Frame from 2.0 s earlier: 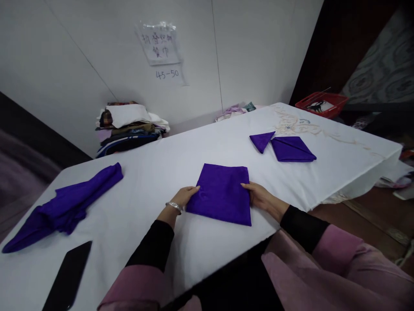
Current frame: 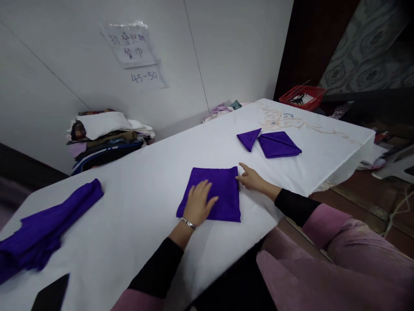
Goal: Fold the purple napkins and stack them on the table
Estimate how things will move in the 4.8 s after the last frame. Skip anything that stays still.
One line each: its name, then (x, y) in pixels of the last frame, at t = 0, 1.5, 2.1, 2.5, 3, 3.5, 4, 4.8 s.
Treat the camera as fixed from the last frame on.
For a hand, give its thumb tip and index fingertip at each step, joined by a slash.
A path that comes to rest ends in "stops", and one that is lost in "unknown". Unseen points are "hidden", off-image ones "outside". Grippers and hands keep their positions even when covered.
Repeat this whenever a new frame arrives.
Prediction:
left hand: (215, 197)/(211, 184) (212, 203)/(203, 190) unknown
right hand: (236, 177)/(239, 163) (222, 228)/(217, 202) (222, 189)/(222, 174) unknown

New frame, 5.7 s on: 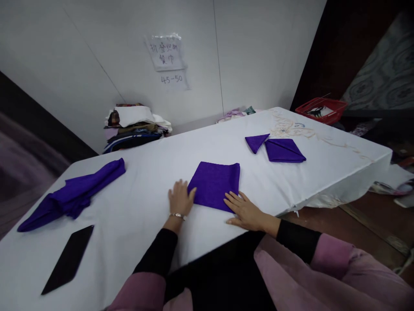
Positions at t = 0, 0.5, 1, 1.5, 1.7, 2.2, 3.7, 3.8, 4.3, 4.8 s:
purple square napkin: (214, 185) (212, 184) (207, 182) (208, 180) (208, 181) (208, 181) (205, 187) stops
left hand: (196, 191)/(189, 183) (227, 208)/(231, 202) (187, 205)/(191, 200) (203, 205)/(203, 202) (200, 207)/(201, 205) (200, 212)/(201, 207) (214, 205)/(216, 208) (214, 205)/(214, 208) (217, 202)/(219, 203) (215, 200)/(217, 198)
right hand: (228, 223)/(223, 200) (245, 175)/(233, 167) (241, 190)/(232, 186) (239, 182)/(234, 181) (236, 180)/(232, 181) (239, 184)/(234, 185) (228, 203)/(224, 196) (226, 201)/(222, 195) (225, 201)/(224, 202) (227, 207)/(225, 208)

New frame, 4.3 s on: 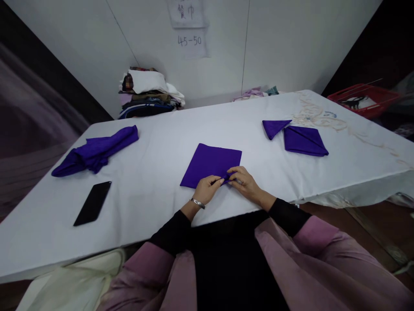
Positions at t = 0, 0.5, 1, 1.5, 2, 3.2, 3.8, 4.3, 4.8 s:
left hand: (223, 181)/(224, 182) (221, 178)/(223, 177) (225, 187)/(228, 186) (209, 172)/(207, 163) (210, 162)/(206, 153) (226, 204)/(227, 191) (225, 206)/(229, 195) stops
right hand: (231, 181)/(229, 182) (232, 187)/(229, 187) (232, 187)/(230, 188) (232, 193)/(225, 192) (229, 195)/(227, 198) (229, 198)/(224, 198) (239, 156)/(239, 156) stops

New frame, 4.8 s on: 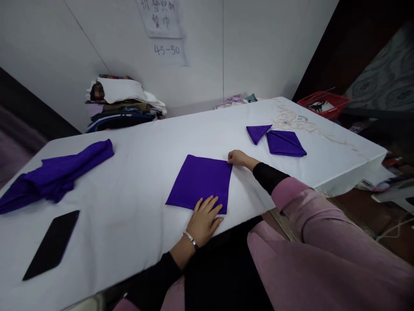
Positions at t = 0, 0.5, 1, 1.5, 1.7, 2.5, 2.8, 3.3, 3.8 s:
left hand: (220, 218)/(223, 206) (220, 218)/(223, 206) (220, 218)/(223, 206) (220, 218)/(223, 206) (221, 218)/(223, 206) (217, 216)/(223, 209) (219, 217)/(224, 208) (200, 197)/(200, 187) (203, 174)/(197, 164)
right hand: (229, 163)/(229, 162) (229, 159)/(229, 159) (230, 160)/(229, 160) (230, 162)/(229, 162) (229, 159)/(229, 159) (233, 164)/(233, 163) (218, 172)/(214, 166) (210, 198)/(205, 183) (208, 200)/(203, 183)

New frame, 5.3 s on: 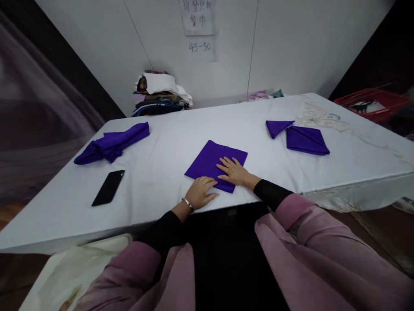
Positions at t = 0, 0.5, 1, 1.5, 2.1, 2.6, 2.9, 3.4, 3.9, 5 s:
left hand: (218, 193)/(219, 183) (224, 186)/(228, 184) (224, 179)/(225, 183) (223, 178)/(225, 174) (224, 179)/(226, 175) (223, 182)/(227, 179) (222, 183)/(226, 179) (195, 175)/(201, 169) (183, 171)/(191, 164) (211, 187)/(214, 176)
right hand: (219, 177)/(217, 165) (230, 171)/(223, 162) (230, 182)/(228, 176) (229, 181)/(226, 181) (230, 183)/(226, 183) (230, 183)/(227, 184) (230, 183)/(226, 185) (228, 188)/(224, 190) (227, 192)/(224, 195) (224, 201)/(216, 200)

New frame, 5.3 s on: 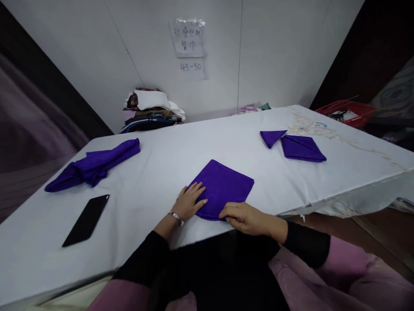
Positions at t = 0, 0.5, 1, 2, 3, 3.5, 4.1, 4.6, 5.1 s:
purple square napkin: (218, 190) (216, 186) (214, 184) (212, 180) (212, 180) (212, 181) (210, 181) (221, 197) (221, 198)
left hand: (206, 200)/(207, 188) (200, 194)/(206, 192) (205, 202)/(206, 199) (189, 185)/(189, 181) (184, 186)/(183, 183) (172, 187)/(173, 188) (180, 201)/(182, 199) (182, 197)/(179, 201) (182, 195)/(179, 197)
right hand: (229, 218)/(219, 219) (225, 202)/(217, 202) (223, 189)/(218, 186) (212, 162)/(208, 159) (213, 163)/(210, 159) (214, 163)/(212, 159) (219, 170)/(215, 163) (218, 190)/(211, 189) (213, 169)/(208, 169)

